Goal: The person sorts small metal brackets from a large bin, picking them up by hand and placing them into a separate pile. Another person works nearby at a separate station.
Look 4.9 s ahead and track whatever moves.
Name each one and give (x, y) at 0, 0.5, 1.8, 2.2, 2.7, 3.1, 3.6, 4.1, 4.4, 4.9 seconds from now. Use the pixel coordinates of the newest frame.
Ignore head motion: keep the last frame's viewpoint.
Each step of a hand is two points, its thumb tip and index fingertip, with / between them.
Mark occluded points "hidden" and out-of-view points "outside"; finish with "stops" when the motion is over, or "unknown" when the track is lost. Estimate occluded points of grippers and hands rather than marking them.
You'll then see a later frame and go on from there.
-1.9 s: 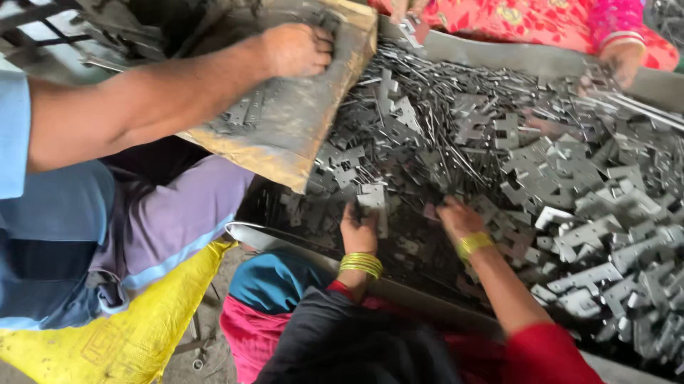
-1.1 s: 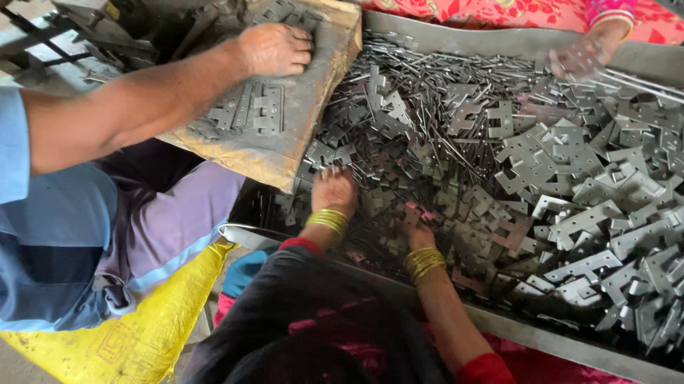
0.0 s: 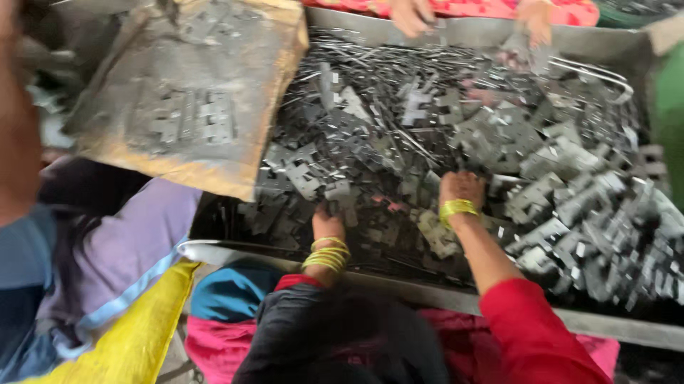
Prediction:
steel hinge with pin: (340, 199) (288, 173) (243, 65) (225, 76) stops
steel hinge with pin: hidden hidden hidden hidden (355, 182) (376, 205) (375, 201) (371, 202) (344, 202) (305, 188)
left hand: (345, 202)/(336, 192) (297, 184)/(285, 174) (249, 76)/(234, 72) (345, 194)/(350, 187) (362, 191)/(362, 180) (370, 222)/(359, 195) (373, 210)/(372, 199) (372, 212)/(368, 201) (352, 211)/(351, 203) (314, 207)/(312, 200)
right hand: (449, 180)/(449, 182) (410, 216)/(411, 204) (409, 226)/(404, 204) (408, 212)/(409, 216) (395, 210)/(395, 209) (374, 205)/(371, 203) (387, 190)/(379, 203) (376, 193)/(371, 203) (431, 201)/(452, 206) (442, 214)/(464, 206)

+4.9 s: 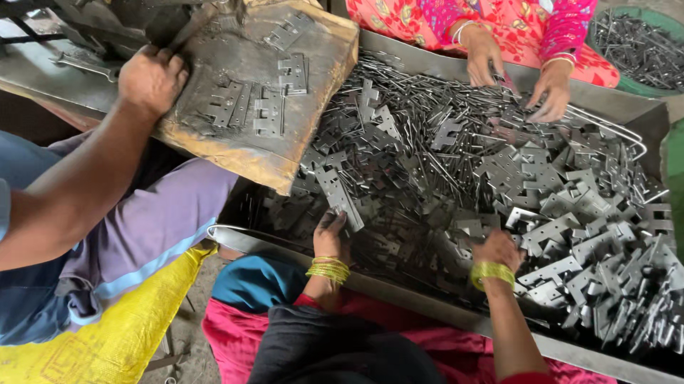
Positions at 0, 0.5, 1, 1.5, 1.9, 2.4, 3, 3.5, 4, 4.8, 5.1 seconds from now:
steel hinge with pin: (339, 195) (342, 199) (360, 206) (250, 50) hidden hidden hidden hidden hidden hidden hidden
steel hinge with pin: hidden hidden hidden hidden hidden (440, 258) (421, 243) (428, 255) (426, 249) (395, 209) (386, 215)
left hand: (345, 215)/(343, 207) (348, 217)/(343, 206) (358, 212)/(353, 199) (226, 52)/(222, 27) (303, 148)/(293, 130) (335, 184)/(332, 174) (357, 187)/(353, 184) (324, 170)/(322, 169) (378, 215)/(364, 204) (382, 224)/(368, 206) (384, 222)/(366, 206)
right hand: (468, 241)/(492, 236) (448, 210)/(458, 200) (396, 208)/(393, 198) (393, 205)/(399, 184) (399, 183)/(407, 177) (436, 233)/(434, 228) (411, 236)/(411, 239) (417, 232)/(425, 231) (420, 226)/(422, 235) (492, 211)/(508, 208) (517, 220)/(513, 218)

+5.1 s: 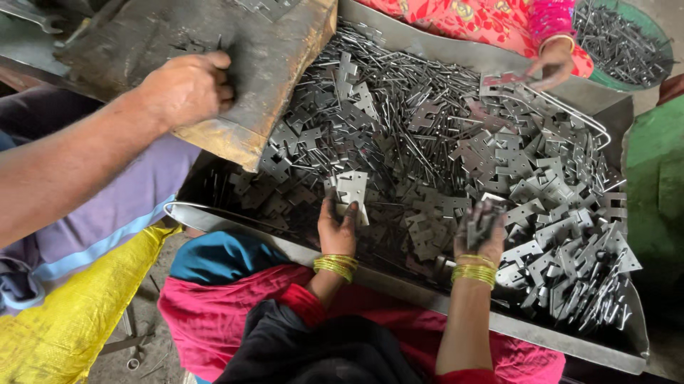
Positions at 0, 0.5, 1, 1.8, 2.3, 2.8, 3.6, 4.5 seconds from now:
steel hinge with pin: (351, 194) (310, 173) (214, 68) (214, 68) (214, 68) hidden hidden hidden
steel hinge with pin: hidden hidden (411, 216) (379, 203) (335, 201) (313, 192) (308, 188) (223, 82)
left hand: (355, 205)/(338, 188) (335, 177)/(314, 163) (297, 131)/(292, 126) (377, 209)/(372, 187) (339, 201)/(331, 189) (322, 197)/(312, 186) (316, 191)/(304, 179) (296, 155)/(294, 149)
right hand: (485, 205)/(481, 203) (402, 207)/(404, 209) (418, 200)/(416, 204) (382, 206)/(385, 203) (445, 198)/(448, 193) (408, 193)/(410, 190) (343, 195)/(340, 192) (349, 206)/(344, 202)

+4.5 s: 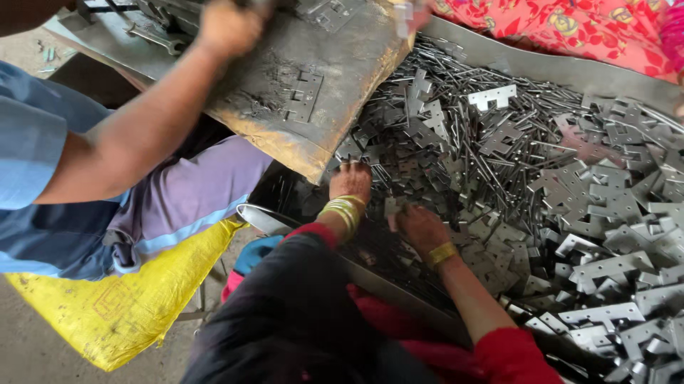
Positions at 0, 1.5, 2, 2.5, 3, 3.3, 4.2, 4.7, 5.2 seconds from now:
steel hinge with pin: (394, 211) (355, 125) (349, 183) (352, 196) (344, 52) (331, 65) stops
steel hinge with pin: hidden hidden hidden hidden hidden (491, 259) (426, 245) (384, 219) (391, 208)
left hand: (361, 169)/(360, 163) (350, 135)/(346, 123) (340, 190)/(339, 176) (346, 201)/(346, 190) (342, 64)/(334, 58) (386, 165)/(384, 163) (422, 232)/(412, 217) (385, 228)/(381, 216) (386, 219)/(380, 207)
right hand: (409, 225)/(404, 221) (461, 223)/(468, 224) (420, 235)/(419, 220) (409, 212)/(416, 216) (463, 240)/(472, 226) (513, 248)/(508, 247) (447, 238)/(435, 243) (500, 224)/(506, 226) (462, 243)/(464, 232)

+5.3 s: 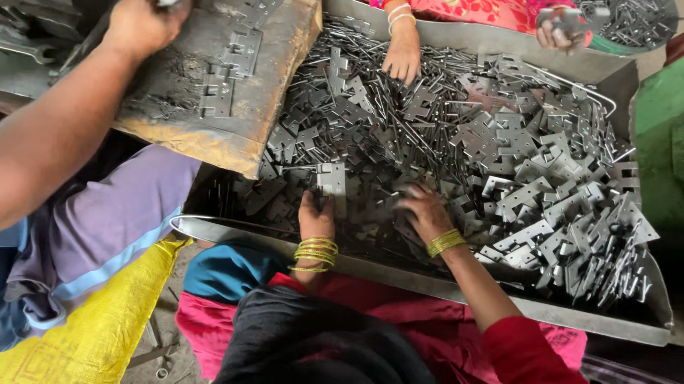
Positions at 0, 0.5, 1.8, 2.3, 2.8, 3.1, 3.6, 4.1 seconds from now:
steel hinge with pin: (331, 187) (338, 181) (295, 178) (303, 175) (266, 71) (241, 55) hidden hidden
left hand: (332, 198)/(323, 189) (338, 196)/(326, 186) (297, 191)/(283, 181) (301, 187)/(285, 178) (263, 98)/(245, 71) (278, 104)/(273, 97) (354, 162)/(349, 162) (344, 169)/(340, 166)
right hand: (410, 211)/(401, 201) (400, 208)/(411, 200) (336, 171)/(339, 162) (399, 172)/(403, 170) (370, 195)/(371, 202) (367, 198)/(372, 196) (400, 198)/(405, 197) (389, 207)/(389, 203)

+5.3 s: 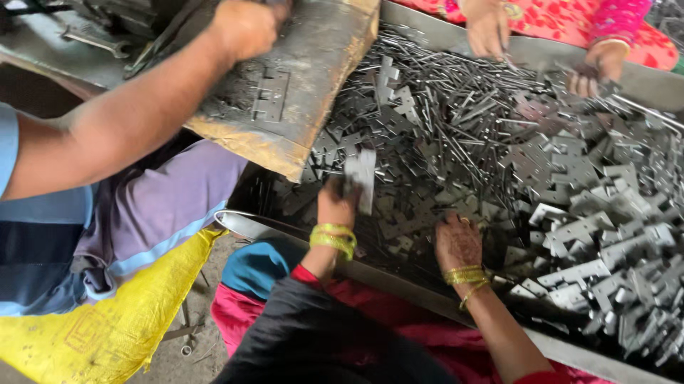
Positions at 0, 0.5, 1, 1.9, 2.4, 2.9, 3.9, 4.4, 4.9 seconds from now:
steel hinge with pin: (360, 179) (301, 64) (301, 64) (301, 64) hidden hidden hidden hidden hidden
steel hinge with pin: hidden hidden (426, 198) (429, 220) (405, 222) (365, 207) (370, 191) (311, 53) (300, 63)
notched steel hinge leaf: hidden hidden hidden hidden hidden hidden hidden (444, 204) (304, 197)
left hand: (357, 184)/(348, 173) (319, 110)/(304, 84) (332, 198)/(330, 187) (340, 153)/(335, 148) (398, 241)/(402, 224) (365, 207)/(362, 200) (367, 185)/(354, 175) (299, 57)/(287, 41) (311, 224)/(312, 208)
right hand: (437, 229)/(438, 226) (409, 226)/(422, 223) (427, 185)/(430, 177) (425, 207)/(425, 210) (413, 204)/(403, 210) (427, 213)/(440, 209) (422, 215)/(433, 202) (471, 196)/(461, 190) (374, 201)/(384, 196)

